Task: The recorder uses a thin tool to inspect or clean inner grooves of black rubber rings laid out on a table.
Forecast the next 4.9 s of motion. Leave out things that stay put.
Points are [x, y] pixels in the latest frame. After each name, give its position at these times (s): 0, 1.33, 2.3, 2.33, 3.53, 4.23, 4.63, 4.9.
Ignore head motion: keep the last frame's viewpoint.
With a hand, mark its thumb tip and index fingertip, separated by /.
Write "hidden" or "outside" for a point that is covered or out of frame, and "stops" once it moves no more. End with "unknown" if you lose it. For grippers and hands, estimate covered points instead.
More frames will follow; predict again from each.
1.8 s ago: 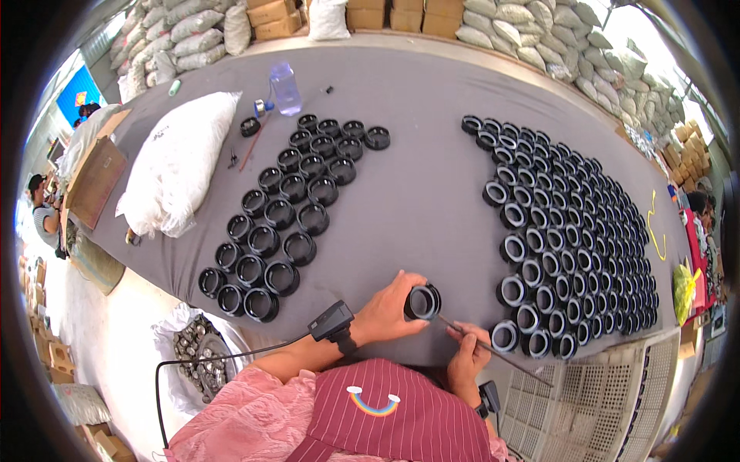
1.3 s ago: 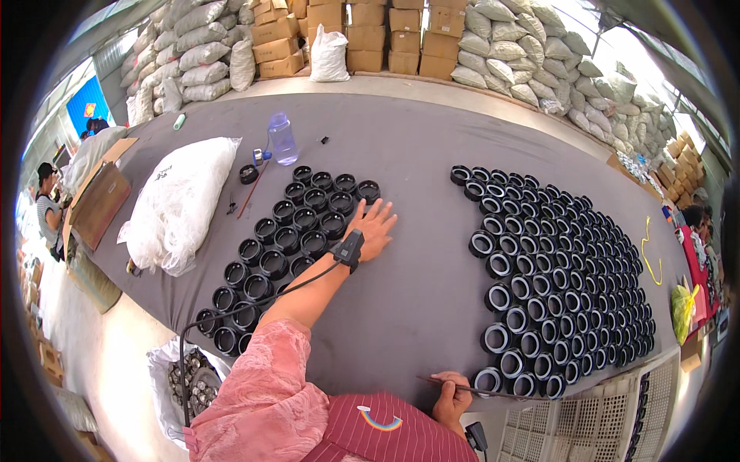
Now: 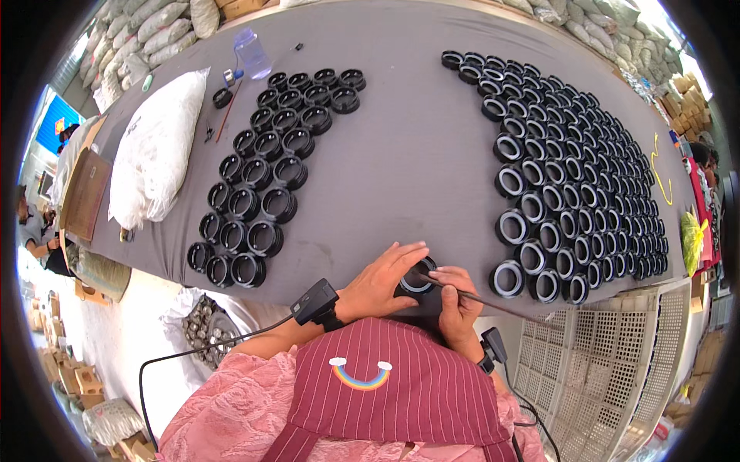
thin metal tool: [483, 301] [480, 318] [501, 287] [501, 286] hidden hidden hidden hidden
black rubber ring: [417, 274] [409, 279] hidden hidden [341, 123] stops
black rubber ring: [508, 278] [508, 278] [508, 278] [508, 278] [450, 249] [386, 256] [410, 252] [411, 251]
left hand: [413, 298]/[426, 250] [406, 305]/[399, 286] [376, 166]/[387, 147] [374, 163]/[383, 144] [444, 271]/[445, 241] [316, 271]/[303, 245] [415, 272]/[407, 243] [415, 271]/[407, 243]
right hand: [446, 284]/[439, 278] [427, 280]/[427, 278] [463, 284]/[455, 289] [463, 285]/[455, 290] [482, 268]/[472, 267] [453, 259]/[444, 257] stops

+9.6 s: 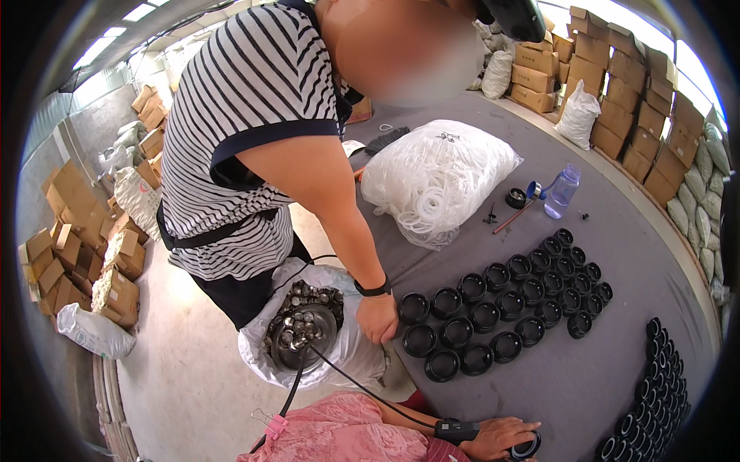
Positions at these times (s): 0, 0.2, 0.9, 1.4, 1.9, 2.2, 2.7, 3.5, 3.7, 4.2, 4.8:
black rubber ring: [524, 445] [525, 445] [525, 445] [523, 446] [523, 445] [527, 444] [536, 451] [540, 448] [540, 448] [538, 447] [534, 451]
left hand: [510, 452]/[530, 438] [510, 453]/[529, 438] [510, 453]/[529, 438] [508, 456]/[527, 441] [507, 457]/[525, 442] [503, 457]/[527, 439] [487, 456]/[516, 441] [493, 452]/[503, 447] [492, 452]/[501, 448] [494, 451]/[500, 447] [496, 452]/[526, 428]
right hand: outside outside outside outside outside outside outside outside outside [517, 457]/[521, 454] [524, 461]/[519, 459]

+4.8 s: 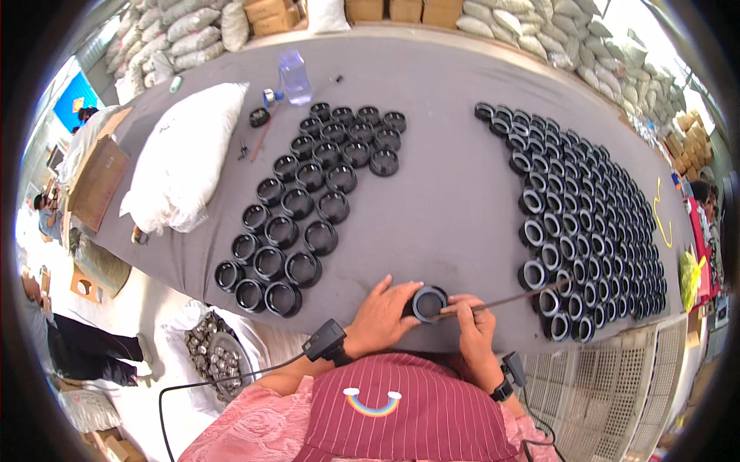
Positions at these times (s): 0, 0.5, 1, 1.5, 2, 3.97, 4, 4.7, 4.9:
thin metal tool: [499, 303] [502, 307] [526, 328] [506, 295] [509, 309] [505, 308] [511, 310] [537, 317] [503, 299]
black rubber ring: [429, 304] [408, 236] [390, 208] [373, 182] stops
black rubber ring: [533, 275] [533, 275] [533, 275] [491, 280] [434, 295] hidden hidden [369, 207] [369, 207]
black rubber ring: [547, 301] [547, 301] [547, 301] [547, 301] [547, 301] [547, 301] [547, 301] [504, 295] [445, 301]
left hand: [417, 322]/[418, 282] [409, 252]/[414, 215] [402, 201]/[396, 165] [468, 305]/[475, 255] [424, 317]/[426, 280] [384, 228]/[389, 197] [380, 217]/[387, 191] [444, 303]/[454, 259] [437, 323]/[441, 281]
right hand: [451, 310]/[445, 311] [487, 306]/[477, 311] [504, 312]/[499, 312] [482, 284]/[482, 282] [451, 300]/[446, 299] [481, 310]/[471, 314] [480, 310]/[470, 314] [501, 297]/[501, 295] [451, 298]/[449, 294]

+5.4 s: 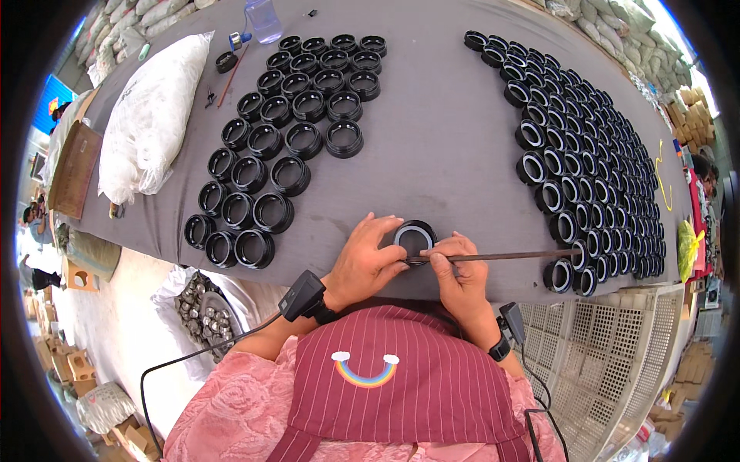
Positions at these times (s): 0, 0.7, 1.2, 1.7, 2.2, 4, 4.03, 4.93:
thin metal tool: [495, 256] [488, 287] [494, 229] [530, 263] [572, 298] [489, 263] [489, 259] [549, 261]
black rubber ring: [414, 241] [416, 243] [416, 240] [377, 206] [338, 173] stops
black rubber ring: [558, 276] [558, 276] [558, 276] [558, 276] [548, 272] [412, 250] [412, 250] hidden
left hand: [401, 268]/[401, 254] [403, 268]/[402, 258] [407, 265]/[402, 219] [360, 197]/[362, 162] [407, 252]/[415, 210] [399, 273]/[398, 256] [398, 272]/[398, 253] [336, 217]/[344, 184]
right hand: [434, 253]/[431, 254] [430, 247]/[432, 240] [445, 238]/[433, 241] [502, 260]/[490, 263] [547, 272]/[547, 271] [420, 255]/[420, 252] [421, 254]/[420, 252] [516, 240]/[508, 238]

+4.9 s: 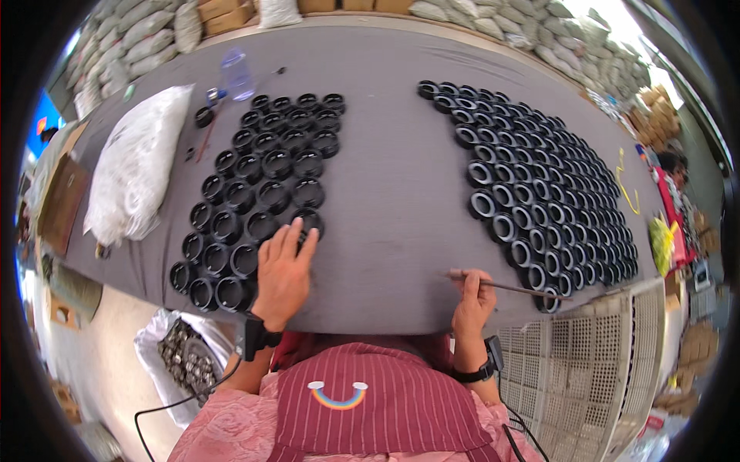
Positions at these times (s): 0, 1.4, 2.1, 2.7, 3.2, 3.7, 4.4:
thin metal tool: [509, 288] [445, 231] [455, 285] [453, 301] [447, 271] [462, 277] [374, 262]
black rubber ring: [482, 204] [385, 263] [380, 283] [380, 283] [377, 288] [293, 288] [289, 252]
left hand: [308, 264]/[314, 234] [365, 290]/[357, 240] [370, 307]/[370, 296] [371, 305]/[369, 295] [377, 307]/[370, 268] [309, 307]/[306, 269] [315, 302]/[308, 269]
right hand: [475, 273]/[467, 272] [394, 258]/[395, 260] [399, 292]/[398, 293] [392, 282]/[392, 278] [413, 277]/[403, 282] [440, 280]/[431, 285] [338, 240]/[334, 229]

